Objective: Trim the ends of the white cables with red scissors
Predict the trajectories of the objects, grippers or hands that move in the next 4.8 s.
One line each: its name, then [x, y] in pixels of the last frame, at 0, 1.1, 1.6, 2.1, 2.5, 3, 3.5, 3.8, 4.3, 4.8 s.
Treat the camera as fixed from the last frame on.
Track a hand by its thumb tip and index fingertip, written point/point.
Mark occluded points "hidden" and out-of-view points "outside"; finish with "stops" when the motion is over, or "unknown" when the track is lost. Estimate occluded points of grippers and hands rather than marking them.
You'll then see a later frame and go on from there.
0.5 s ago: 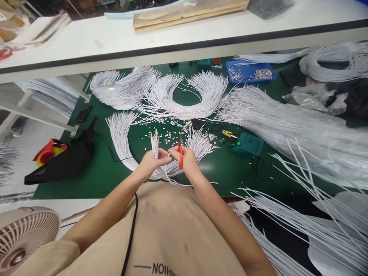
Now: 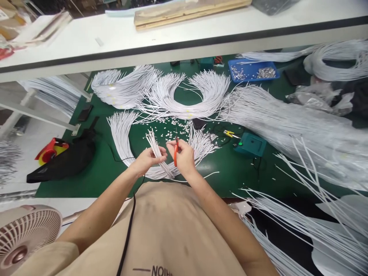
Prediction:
red-handled scissors: [176, 151] [178, 147] [174, 149] [171, 151] [173, 158] [167, 159] [165, 162] [172, 152] [175, 154] [181, 156]
bunch of white cables: [158, 155] [151, 159] [146, 164] [147, 162] [148, 161] [145, 161] [142, 164] [143, 162] [151, 160] [152, 161]
left hand: [167, 158]/[166, 152] [160, 150]/[163, 145] [158, 155]/[160, 151] unknown

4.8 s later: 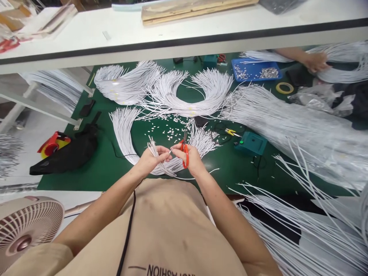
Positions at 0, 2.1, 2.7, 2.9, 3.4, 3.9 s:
red-handled scissors: [185, 151] [172, 145] [173, 147] [176, 150] [176, 154] [176, 154]
left hand: [172, 153]/[170, 154] [170, 153]/[167, 150] [170, 151]/[158, 152] [170, 150]/[164, 148] [169, 147]/[162, 144] [170, 147]/[163, 144]
right hand: [174, 150]/[172, 149] [169, 143]/[170, 147] [166, 144]/[167, 147] [170, 145]/[169, 146] [172, 153]/[176, 155] [174, 152]/[178, 154]

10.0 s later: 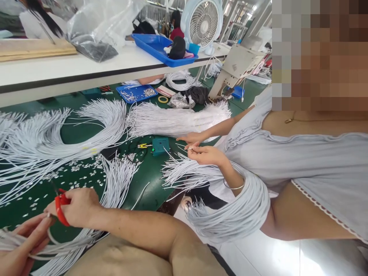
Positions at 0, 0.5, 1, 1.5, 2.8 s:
red-handled scissors: hidden hidden [63, 204] [74, 209] [74, 204]
bunch of white cables: hidden hidden [9, 252] [6, 245] [15, 240]

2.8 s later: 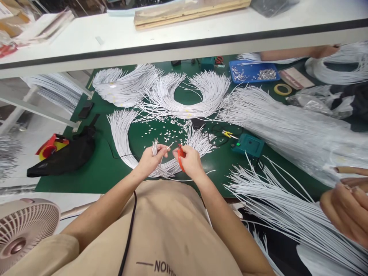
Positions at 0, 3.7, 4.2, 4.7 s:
red-handled scissors: [181, 156] [289, 217] [242, 196] [221, 204]
bunch of white cables: [156, 156] hidden [208, 174] [210, 178]
right hand: [174, 152]/[174, 154] [290, 202]/[279, 203] [237, 184]/[232, 194] [221, 196]/[219, 196]

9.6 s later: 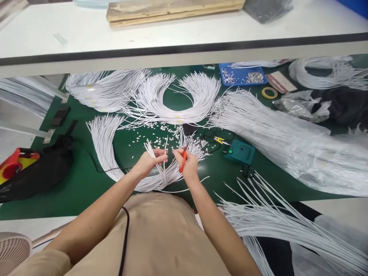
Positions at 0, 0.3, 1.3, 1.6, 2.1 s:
red-handled scissors: [183, 159] [180, 152] [174, 163] [175, 163] [184, 158]
left hand: [168, 156]/[168, 152] [170, 158]/[172, 158] [170, 158]/[167, 156] [170, 158]/[169, 157] [172, 158]/[172, 160]
right hand: [174, 153]/[173, 153] [169, 148]/[172, 157] [173, 161]/[175, 165] [174, 161]/[176, 163] [174, 155]/[172, 153]

